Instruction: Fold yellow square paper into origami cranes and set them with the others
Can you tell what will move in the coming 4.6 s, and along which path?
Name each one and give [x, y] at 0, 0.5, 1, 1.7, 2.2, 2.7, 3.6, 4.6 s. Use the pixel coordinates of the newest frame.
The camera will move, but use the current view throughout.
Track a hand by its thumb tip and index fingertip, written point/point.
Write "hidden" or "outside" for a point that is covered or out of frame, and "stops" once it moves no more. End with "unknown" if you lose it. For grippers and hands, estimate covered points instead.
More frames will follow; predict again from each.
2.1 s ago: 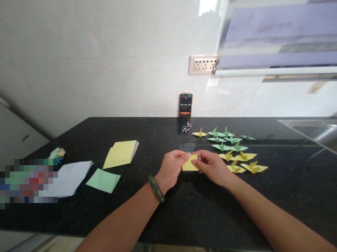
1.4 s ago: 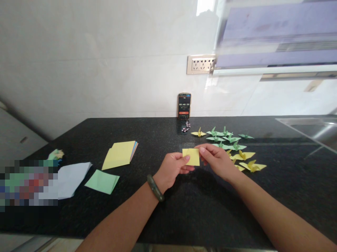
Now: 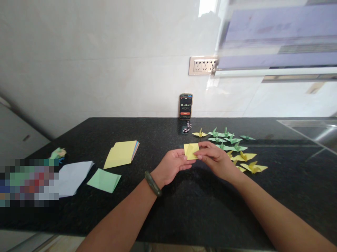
folded yellow origami paper: [192, 151] [194, 153] [194, 154] [194, 155] [193, 156] [193, 156] [196, 160] [197, 159]
left hand: [191, 158]/[196, 152] [195, 159]/[199, 155] [196, 160]/[198, 157] [196, 160]/[198, 158] [195, 157]/[197, 160] [192, 158]/[197, 158] [195, 157]/[196, 163] [196, 160]/[193, 167]
right hand: [199, 156]/[194, 156] [198, 153]/[198, 156] [198, 154]/[198, 157] [197, 154]/[198, 155] [197, 155]/[198, 158] [198, 153]/[196, 157] [195, 155]/[200, 160] [196, 154]/[202, 160]

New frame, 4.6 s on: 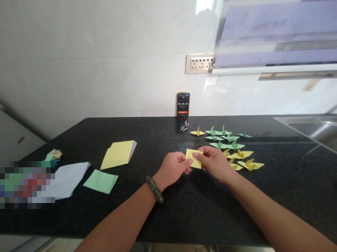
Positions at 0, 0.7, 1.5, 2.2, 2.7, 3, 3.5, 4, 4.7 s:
left hand: [193, 159]/[190, 166] [193, 159]/[193, 166] [191, 159]/[195, 159] [195, 163]/[200, 163] [194, 159]/[197, 162] [197, 162]/[197, 163] [195, 161]/[196, 164] [193, 156]/[194, 161] [194, 159]/[196, 164]

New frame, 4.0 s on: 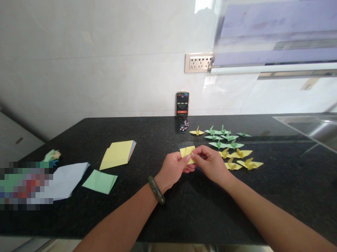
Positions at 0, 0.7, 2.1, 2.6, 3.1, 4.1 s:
left hand: [193, 155]/[194, 160] [194, 159]/[195, 164] [180, 143]/[188, 157] [185, 151]/[188, 151] [185, 151]/[188, 149] [195, 158]/[197, 154]

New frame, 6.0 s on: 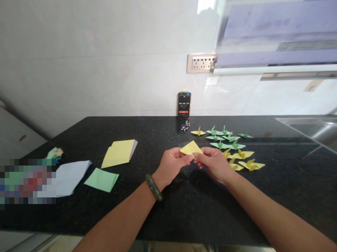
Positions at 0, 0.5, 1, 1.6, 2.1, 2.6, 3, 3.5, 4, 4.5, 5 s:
left hand: [195, 155]/[192, 155] [194, 155]/[189, 159] [189, 153]/[187, 147] [189, 154]/[188, 145] [189, 155]/[188, 151] [190, 153]/[191, 159] [190, 156]/[194, 165] [193, 160]/[194, 166] [192, 164]/[195, 167] [192, 167]/[195, 168] [194, 162]/[195, 169]
right hand: [193, 155]/[196, 160] [192, 157]/[194, 161] [194, 153]/[196, 156] [195, 151]/[197, 157] [197, 151]/[201, 142] [195, 156]/[195, 157] [198, 156]/[197, 159] stops

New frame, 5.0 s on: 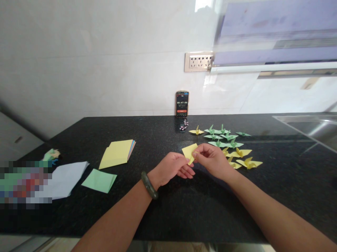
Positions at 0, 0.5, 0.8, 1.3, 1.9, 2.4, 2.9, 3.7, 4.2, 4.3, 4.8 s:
folded yellow origami paper: [190, 153] [190, 153] [191, 152] [189, 152] [192, 155] [189, 156] [189, 155] [187, 157] stops
left hand: [191, 161]/[193, 169] [194, 165]/[194, 168] [197, 167]/[195, 167] [194, 160]/[194, 165] [195, 163]/[194, 168] [186, 150]/[185, 154] [186, 150]/[189, 151] stops
right hand: [193, 154]/[196, 157] [193, 154]/[196, 157] [194, 153]/[197, 157] [192, 154]/[195, 148] [191, 158]/[197, 158] [187, 162]/[190, 164] [186, 160]/[191, 162] [194, 157]/[186, 149] [193, 160]/[183, 155] [192, 160]/[183, 156] [191, 160]/[184, 159]

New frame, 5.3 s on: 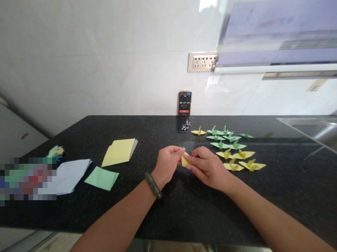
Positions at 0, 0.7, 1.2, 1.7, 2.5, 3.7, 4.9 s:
folded yellow origami paper: [186, 160] [188, 161] [187, 163] [188, 161] [187, 167] [189, 167] [188, 159]
left hand: [187, 149]/[185, 153] [188, 150]/[186, 154] [190, 152]/[187, 156] [185, 146]/[189, 154] [193, 156]/[190, 161] [194, 156]/[190, 163] [187, 148]/[185, 157]
right hand: [190, 164]/[183, 160] [189, 159]/[192, 161] [188, 163]/[194, 162] [188, 161]/[194, 164] [185, 168]/[192, 174] [186, 164]/[197, 173] [190, 157]/[195, 167]

